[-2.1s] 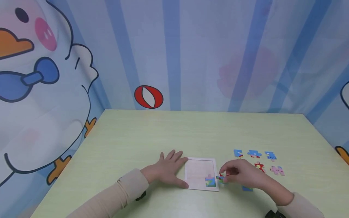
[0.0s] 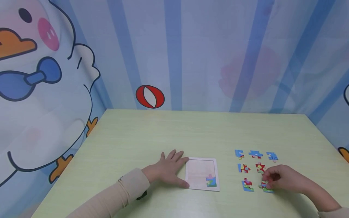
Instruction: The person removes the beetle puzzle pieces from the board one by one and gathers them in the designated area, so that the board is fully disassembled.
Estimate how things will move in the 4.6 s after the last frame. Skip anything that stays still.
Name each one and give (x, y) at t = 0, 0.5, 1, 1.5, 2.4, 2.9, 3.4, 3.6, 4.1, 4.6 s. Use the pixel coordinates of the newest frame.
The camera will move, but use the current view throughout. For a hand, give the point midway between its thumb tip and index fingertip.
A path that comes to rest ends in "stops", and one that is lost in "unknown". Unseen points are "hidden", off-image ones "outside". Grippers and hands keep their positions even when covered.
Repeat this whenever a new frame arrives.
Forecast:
right hand: (257, 178) (256, 176) (248, 170) (232, 166) (208, 165) (204, 170) (205, 175) stops

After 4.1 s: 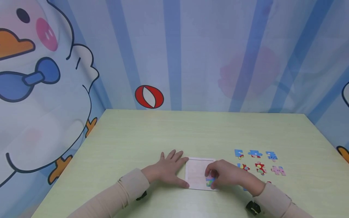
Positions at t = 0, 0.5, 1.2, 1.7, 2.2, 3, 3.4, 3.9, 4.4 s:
pink, blue and green corner puzzle piece: (210, 181) (211, 181) (211, 181) (210, 180) (210, 180) (215, 180) (230, 177) (253, 179) (269, 179)
right hand: (206, 177) (206, 177) (206, 177) (206, 176) (205, 175) (211, 172) (223, 170) (243, 171) (259, 172)

